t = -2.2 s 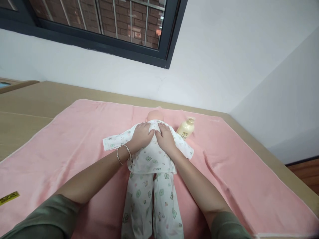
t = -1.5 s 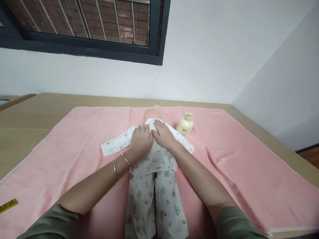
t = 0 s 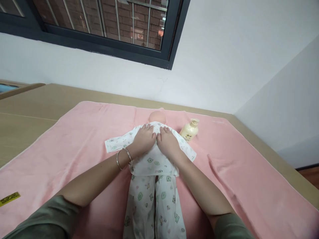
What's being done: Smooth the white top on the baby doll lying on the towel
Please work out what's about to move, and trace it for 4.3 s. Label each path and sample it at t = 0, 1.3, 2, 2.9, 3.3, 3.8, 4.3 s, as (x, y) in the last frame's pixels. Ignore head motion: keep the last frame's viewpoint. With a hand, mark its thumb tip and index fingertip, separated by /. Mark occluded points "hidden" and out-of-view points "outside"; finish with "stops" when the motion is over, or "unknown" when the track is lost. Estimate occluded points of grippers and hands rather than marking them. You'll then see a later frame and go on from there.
left hand: (154, 133)/(154, 128) (153, 132)/(153, 126) (151, 130)/(151, 123) (163, 139)/(161, 131) (175, 111)/(185, 114) (165, 114)/(177, 118) (150, 112)/(164, 114)
right hand: (158, 133)/(160, 127) (159, 132)/(160, 125) (156, 132)/(156, 124) (177, 122)/(174, 112) (194, 124)/(189, 118) stops

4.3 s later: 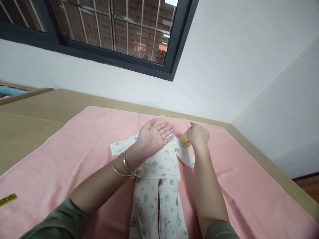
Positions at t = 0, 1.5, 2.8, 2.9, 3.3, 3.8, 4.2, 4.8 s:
left hand: (156, 119)/(168, 121) (159, 121)/(170, 120) (171, 135)/(178, 127) (171, 135)/(178, 127) (153, 120)/(164, 117) (165, 134)/(172, 125) (148, 124)/(153, 123) (153, 131)/(157, 132)
right hand: (192, 130)/(190, 125) (165, 132)/(166, 118) (166, 137)/(169, 118) (167, 135)/(169, 117) (134, 170)/(152, 142) (153, 145)/(150, 128) (153, 140)/(153, 130) (156, 141)/(154, 132)

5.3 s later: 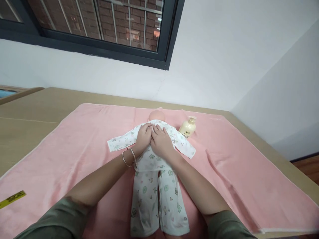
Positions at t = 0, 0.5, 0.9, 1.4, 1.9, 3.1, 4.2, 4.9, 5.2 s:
left hand: (151, 126)/(155, 125) (153, 128)/(153, 124) (157, 134)/(155, 126) (156, 131)/(154, 124) (156, 132)/(153, 125) (156, 134)/(152, 126) (152, 128)/(151, 126) (153, 131)/(152, 127) (156, 136)/(154, 128)
right hand: (151, 137)/(149, 128) (155, 134)/(155, 125) (159, 128)/(160, 122) (157, 128)/(158, 123) (159, 127)/(159, 122) (159, 130)/(159, 123) (158, 129)/(159, 123) (158, 132)/(158, 130) (159, 129)/(161, 126)

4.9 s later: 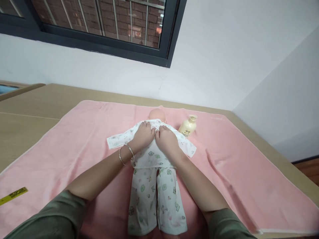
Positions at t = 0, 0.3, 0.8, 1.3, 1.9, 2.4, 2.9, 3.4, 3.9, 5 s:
left hand: (153, 129)/(152, 125) (156, 134)/(154, 127) (156, 131)/(154, 125) (152, 127)/(152, 122) (154, 129)/(152, 123) (153, 127)/(152, 122) (154, 130)/(154, 124) (156, 134)/(156, 130) (153, 127)/(152, 122) (149, 124)/(150, 116)
right hand: (158, 130)/(158, 128) (159, 127)/(161, 124) (159, 128)/(159, 123) (156, 136)/(155, 127) (159, 128)/(160, 121) (157, 133)/(157, 125) (160, 131)/(161, 124) (160, 127)/(160, 122) (158, 133)/(157, 126) (153, 131)/(154, 122)

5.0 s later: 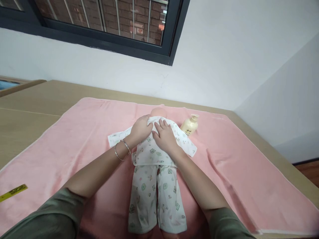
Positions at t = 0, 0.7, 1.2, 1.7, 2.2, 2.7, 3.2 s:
left hand: (150, 122)/(151, 115) (159, 125)/(161, 118) (173, 106)/(182, 112) (175, 108)/(184, 113) (160, 113)/(172, 115) (164, 117)/(168, 107) (169, 133)/(167, 112)
right hand: (154, 129)/(155, 121) (179, 117)/(179, 107) (196, 122)/(194, 111) (197, 120)/(194, 114) (192, 118)/(187, 114) (174, 116)/(168, 106) (168, 134)/(167, 111)

